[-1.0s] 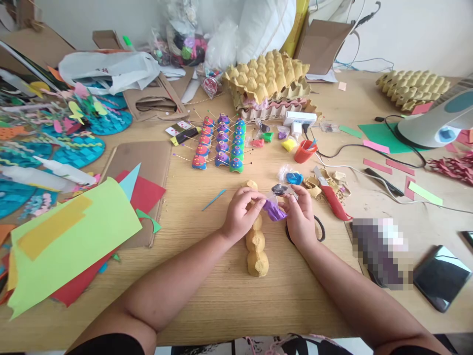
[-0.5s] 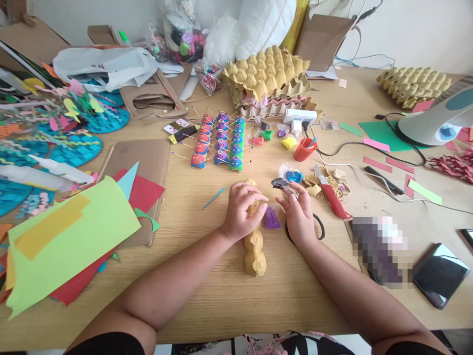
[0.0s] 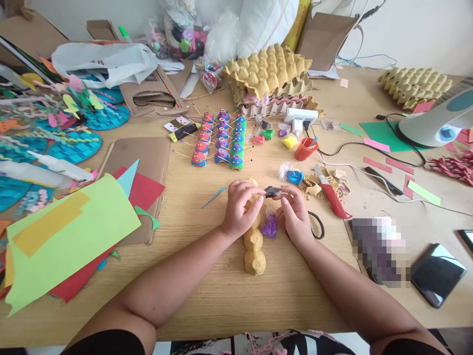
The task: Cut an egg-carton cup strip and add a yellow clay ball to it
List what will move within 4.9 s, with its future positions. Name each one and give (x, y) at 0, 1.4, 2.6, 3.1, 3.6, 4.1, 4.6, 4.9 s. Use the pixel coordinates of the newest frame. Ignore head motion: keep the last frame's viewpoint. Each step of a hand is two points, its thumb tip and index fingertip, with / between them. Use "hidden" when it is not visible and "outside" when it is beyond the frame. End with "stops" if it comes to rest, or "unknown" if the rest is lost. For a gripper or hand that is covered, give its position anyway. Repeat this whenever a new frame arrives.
bag of purple clay: (270, 227) (270, 227) (270, 227) (270, 227) (272, 233) (290, 195) (304, 184) (289, 181)
bag of black clay: (271, 191) (264, 157) stops
bag of yellow clay: (290, 141) hidden (266, 195) (264, 200) (263, 214) (269, 235) stops
left hand: (261, 196)/(265, 195) (257, 193)/(261, 191) (255, 188)/(255, 193) (255, 187)/(256, 192) (257, 194)/(259, 198) (265, 217)/(270, 222) (254, 202)/(264, 203) (257, 197)/(262, 194)
right hand: (280, 197)/(278, 190) (281, 140)/(284, 139) (265, 199)/(270, 191) (262, 205)/(263, 192) (268, 228)/(269, 219) (287, 198)/(281, 187) (302, 186)/(295, 176) (296, 177)/(295, 166)

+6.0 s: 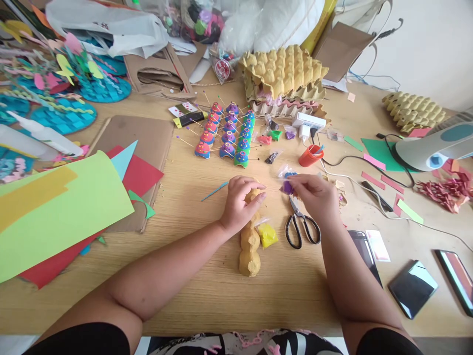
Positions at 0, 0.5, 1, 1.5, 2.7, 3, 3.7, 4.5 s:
bag of purple clay: (287, 186) (288, 174) (288, 163) stops
right hand: (292, 180)/(286, 182) (267, 143)/(265, 139) (271, 144)/(264, 143) (267, 145)/(265, 143) (283, 134)/(283, 130) (281, 132)/(280, 132) (281, 131)/(280, 132) (262, 236)/(273, 234)

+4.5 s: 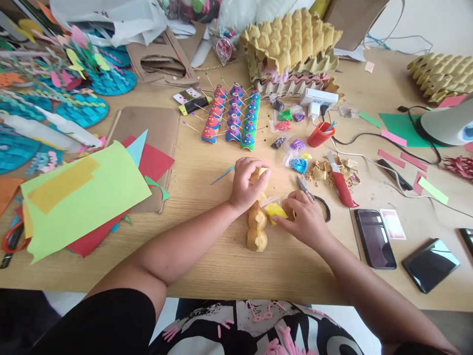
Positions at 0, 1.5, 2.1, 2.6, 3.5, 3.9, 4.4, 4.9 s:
bag of yellow clay: (276, 212) (287, 167) (286, 165) (279, 166) (279, 170) (279, 168) (282, 169) (284, 173)
left hand: (269, 169)/(269, 170) (272, 172)/(269, 178) (275, 172)/(267, 175) (278, 176)/(269, 181) (274, 175)/(274, 176) stops
right hand: (272, 216)/(283, 215) (278, 175)/(284, 177) (277, 175)/(279, 179) (273, 177)/(278, 178) (277, 172)/(277, 180) (278, 174)/(277, 179) stops

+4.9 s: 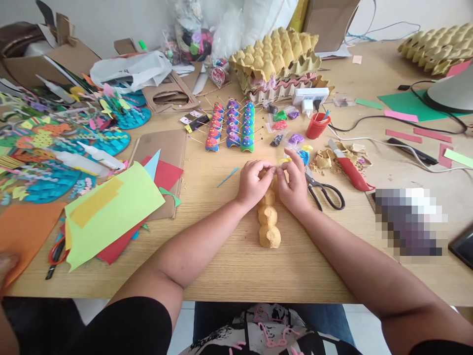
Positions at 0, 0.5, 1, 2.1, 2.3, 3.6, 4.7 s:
left hand: (274, 167)/(273, 170) (273, 169)/(272, 176) (270, 164)/(270, 168) (270, 164)/(270, 157) (271, 164)/(271, 160) (262, 159)/(267, 169) (280, 169)/(276, 164)
right hand: (279, 170)/(277, 173) (277, 172)/(278, 177) (279, 173)/(280, 177) (269, 172)/(273, 165) (269, 172)/(272, 166) (273, 171)/(275, 172) (287, 166)/(283, 166)

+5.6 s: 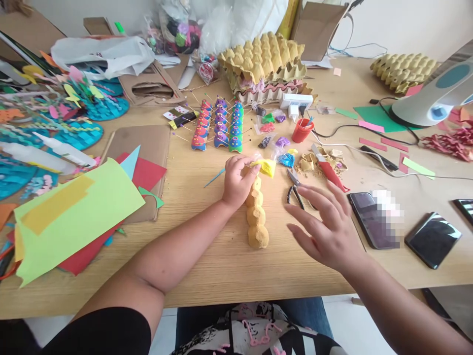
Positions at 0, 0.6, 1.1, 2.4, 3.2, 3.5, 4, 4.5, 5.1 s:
bag of yellow clay: (267, 168) (268, 169) (272, 174) (280, 178) (285, 178) (285, 177) (283, 176) (290, 178) (284, 179)
left hand: (258, 164)/(254, 163) (260, 165)/(255, 164) (264, 169)/(260, 166) (268, 172)/(260, 176) (264, 167)/(263, 172) (271, 175)/(268, 167) (272, 178)/(266, 178) (272, 179)/(268, 181) (274, 182)/(274, 171)
right hand: (291, 223)/(284, 209) (356, 237)/(361, 225) (278, 196)/(278, 178) (267, 178)/(269, 171) (275, 175)/(275, 173) (277, 176)/(278, 169) (291, 169)/(279, 168) (277, 174)/(281, 171) (294, 168)/(286, 178)

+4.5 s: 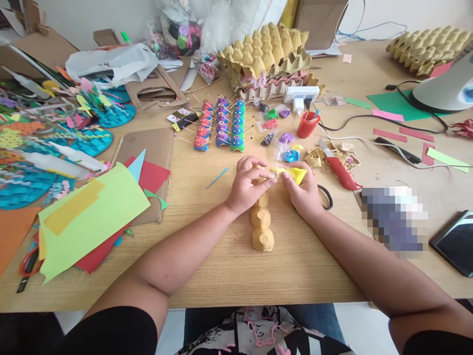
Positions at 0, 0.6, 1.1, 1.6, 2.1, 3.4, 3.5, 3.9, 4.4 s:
left hand: (275, 178)/(271, 180) (277, 181)/(277, 169) (278, 185)/(280, 174) (277, 184)/(277, 175) (275, 181)/(275, 176) (280, 191)/(274, 181) (279, 189)/(274, 180) (275, 181)/(271, 177) (275, 181)/(272, 174)
right hand: (278, 172)/(284, 168) (296, 165)/(290, 175) (293, 166)/(284, 177) (287, 168)/(284, 180) (273, 183)/(279, 175) (282, 175)/(283, 184) (281, 176)/(282, 183) (277, 178)/(281, 180) (276, 179)/(280, 177)

